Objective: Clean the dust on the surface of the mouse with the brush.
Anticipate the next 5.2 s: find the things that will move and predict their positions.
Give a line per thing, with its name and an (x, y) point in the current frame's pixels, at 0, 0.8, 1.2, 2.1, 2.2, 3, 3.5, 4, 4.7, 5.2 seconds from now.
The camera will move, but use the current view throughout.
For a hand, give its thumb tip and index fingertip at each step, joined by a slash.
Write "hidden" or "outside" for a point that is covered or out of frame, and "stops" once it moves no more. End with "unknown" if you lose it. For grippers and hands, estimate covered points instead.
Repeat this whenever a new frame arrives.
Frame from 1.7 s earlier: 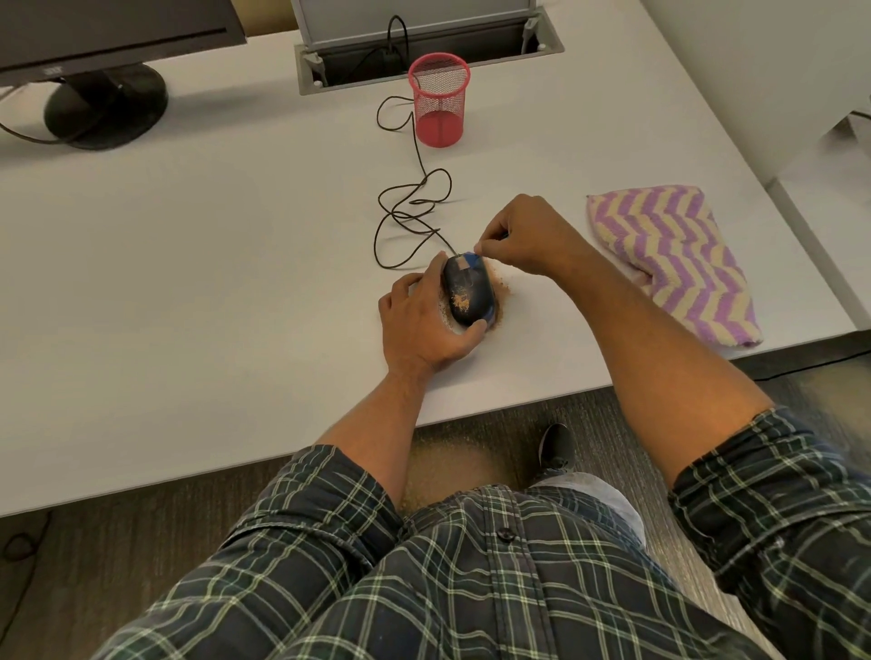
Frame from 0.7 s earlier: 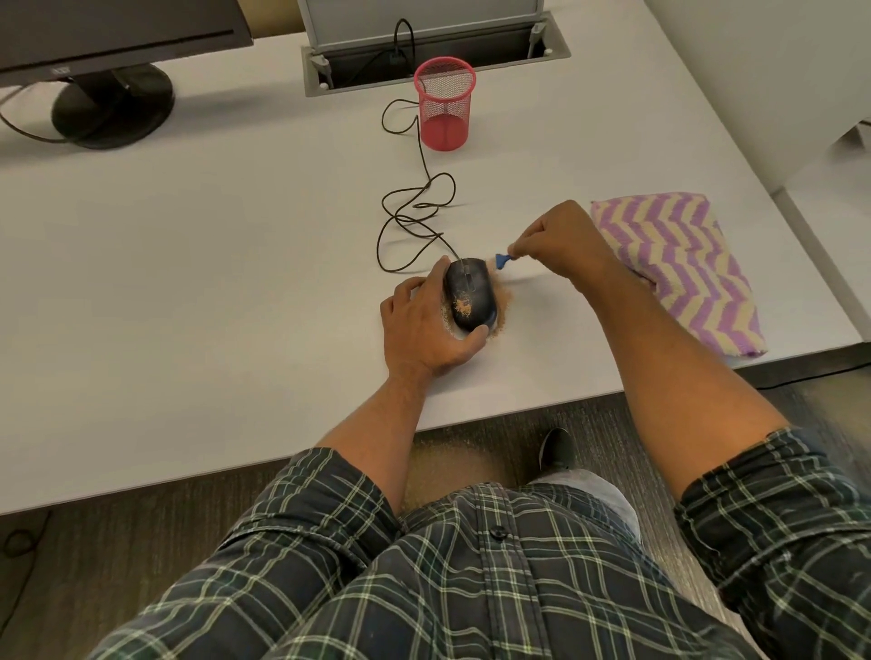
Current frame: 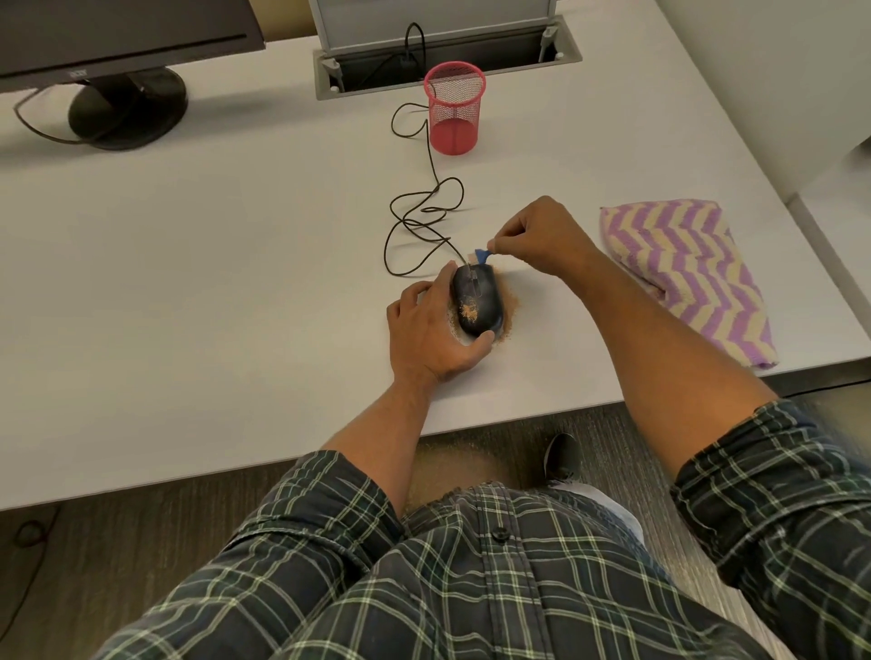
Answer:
small blue brush: (483, 254) (477, 253) (479, 272) (488, 273) (485, 271) (489, 283) (485, 280) (480, 257) (469, 256) (478, 258)
right hand: (493, 247)/(496, 249) (484, 248)/(480, 241) (487, 264)/(482, 256) (496, 260)/(492, 256) (496, 262)/(491, 256) (496, 274)/(491, 268) (493, 268)/(486, 263) (484, 251)/(483, 245) (476, 249)/(477, 245) (478, 247)/(481, 241)

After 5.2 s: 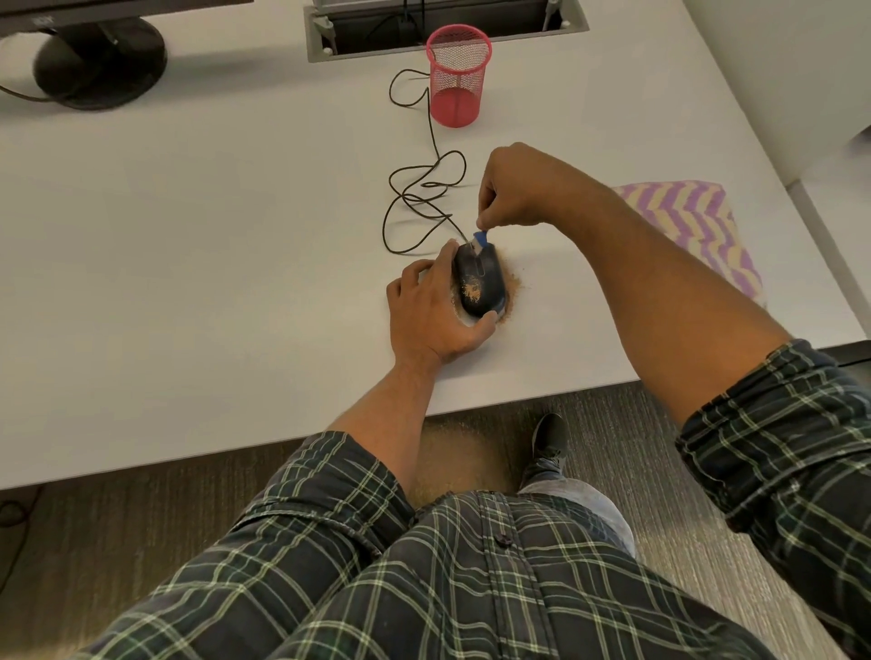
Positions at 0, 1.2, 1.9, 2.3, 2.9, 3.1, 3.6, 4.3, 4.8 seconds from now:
small blue brush: (482, 237) (478, 254) (488, 236) (490, 240) (526, 274) (518, 274) (498, 242) (477, 281) (444, 260)
left hand: (493, 310)/(450, 244) (493, 310)/(450, 244) (494, 310)/(450, 245) (493, 311)/(451, 245) (493, 311)/(451, 244) (493, 312)/(453, 246) (479, 291)/(451, 244) (461, 261)/(473, 270) (433, 273)/(449, 280)
right hand: (483, 225)/(485, 219) (477, 241)/(485, 232) (488, 225)/(494, 221) (500, 229)/(506, 225) (529, 261)/(536, 260) (532, 264)/(535, 262) (511, 239)/(509, 238) (476, 315)/(470, 275) (479, 308)/(479, 236)

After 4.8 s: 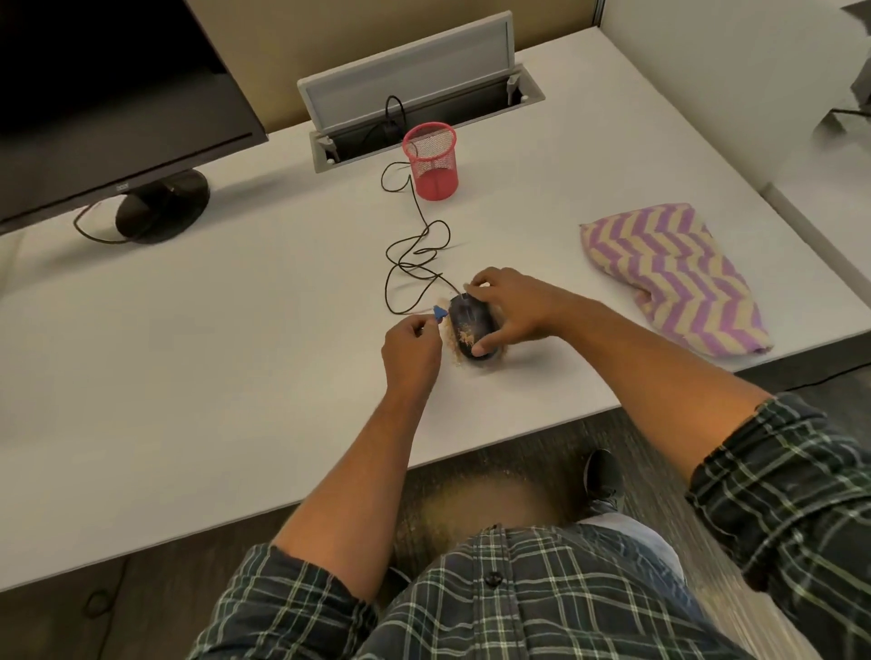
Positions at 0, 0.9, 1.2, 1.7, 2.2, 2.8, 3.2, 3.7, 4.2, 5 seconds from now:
small blue brush: (437, 314) (451, 337) (458, 335) (465, 339) (457, 307) (463, 315) (468, 310) (466, 328) (461, 333) (457, 345)
left hand: (429, 327)/(444, 331) (448, 341)/(443, 346) (457, 345)/(456, 348) (464, 345)/(461, 346) (442, 320)/(455, 309) (440, 322)/(464, 313) (452, 305)/(465, 301) (449, 324)/(465, 318) (448, 338)/(456, 341) (440, 344)/(453, 342)

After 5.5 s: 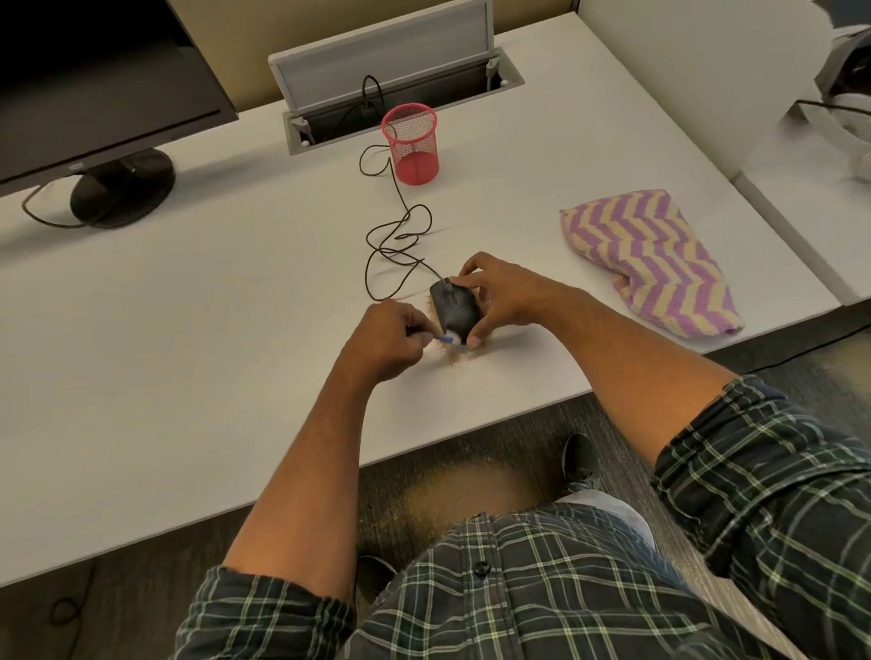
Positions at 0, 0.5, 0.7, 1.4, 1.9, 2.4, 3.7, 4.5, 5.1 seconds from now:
small blue brush: (444, 339) (410, 299) (427, 301) (420, 275) (434, 287) (436, 280) hidden (427, 312) (430, 305)
left hand: (422, 334)/(436, 333) (396, 308)/(407, 309) (409, 304)/(419, 307) (408, 287)/(418, 292) (413, 289)/(420, 297) (420, 277)/(420, 277) (422, 281)/(418, 280) (411, 312)/(410, 317) (410, 312)/(413, 318)

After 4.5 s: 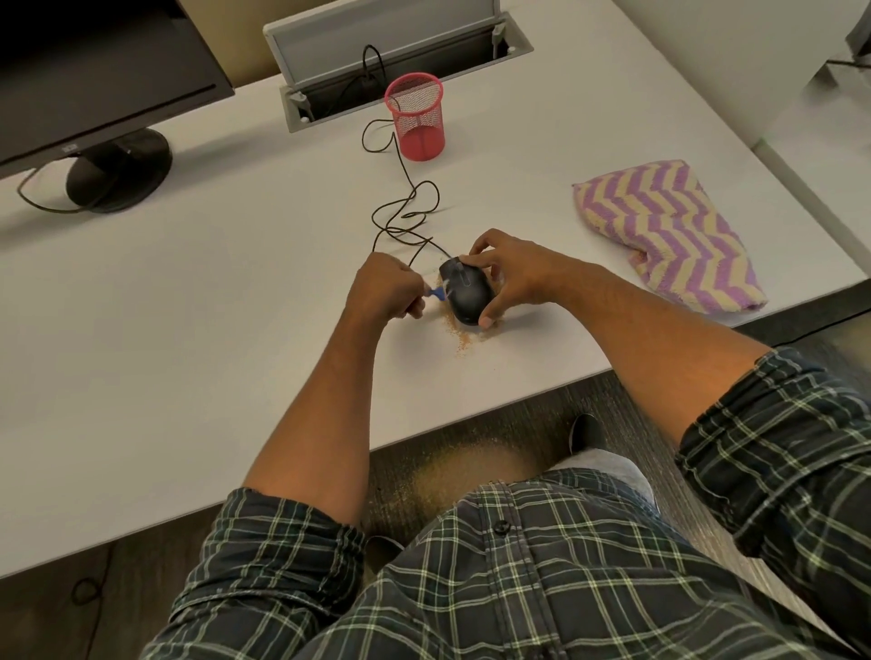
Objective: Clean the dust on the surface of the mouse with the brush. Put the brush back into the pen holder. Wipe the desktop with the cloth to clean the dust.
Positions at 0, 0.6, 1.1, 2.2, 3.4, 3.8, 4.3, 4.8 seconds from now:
small blue brush: (437, 293) (441, 284) (449, 306) (429, 258) (432, 78) (429, 113) stops
left hand: (421, 293)/(419, 298) (420, 293)/(424, 299) (429, 306)/(431, 313) (413, 263)/(414, 267) (419, 128)/(399, 95) (423, 162)/(403, 104) (425, 169)/(410, 110) (538, 191)/(530, 163)
right hand: (483, 324)/(466, 261) (482, 327)/(466, 261) (481, 325)/(466, 262) (470, 290)/(473, 235) (446, 81)/(453, 63) (442, 115)/(440, 84) (438, 122)/(436, 81) (552, 186)/(560, 164)

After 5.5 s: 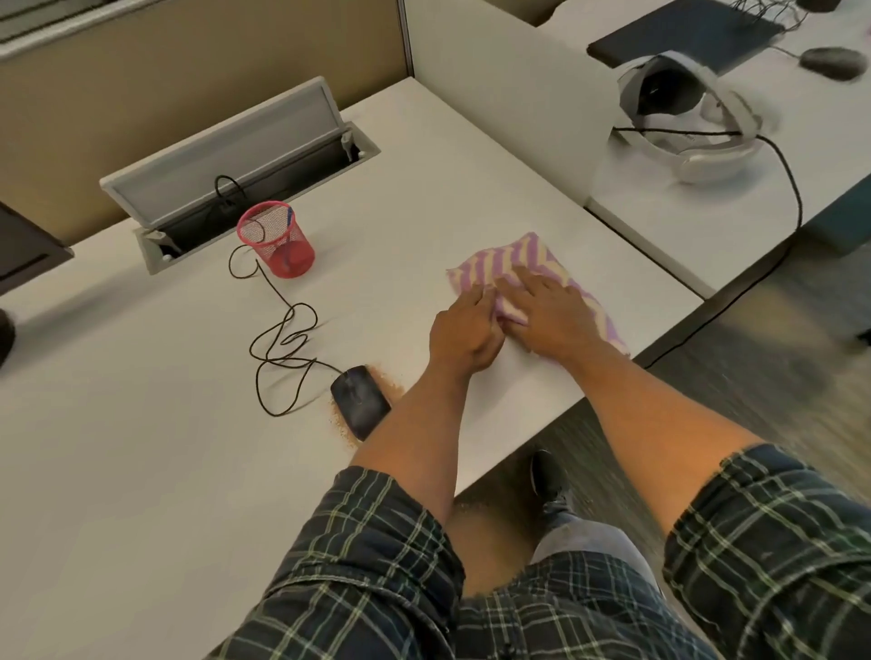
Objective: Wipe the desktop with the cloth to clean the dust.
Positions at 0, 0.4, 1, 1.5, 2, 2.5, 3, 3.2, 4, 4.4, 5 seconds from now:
black wired mouse: (362, 403) (362, 403) (369, 403) (371, 403) (291, 409) (290, 431) (317, 424) (318, 437) (284, 417) (288, 425) (338, 409)
purple and cream zigzag cloth: (536, 288) (525, 293) (473, 313) (453, 321) (396, 355) (391, 471) (457, 551) (449, 528) (425, 407) (361, 540) (505, 453)
left hand: (491, 316)/(489, 287) (482, 329)/(490, 302) (392, 439)/(354, 368) (389, 437)/(359, 373) (314, 440)/(266, 364) (316, 461)/(259, 389) (338, 465)/(293, 383) (338, 477)/(296, 394) (306, 453)/(257, 380) (311, 461)/(261, 384) (360, 446)/(317, 368)
right hand: (502, 319)/(505, 282) (507, 306)/(503, 297) (468, 292)/(468, 288) (441, 313)/(455, 310) (358, 377)/(356, 350) (356, 539)/(346, 510) (433, 601)/(421, 595) (432, 579)/(422, 574) (410, 457)/(411, 429) (364, 618)/(343, 609) (511, 456)/(509, 441)

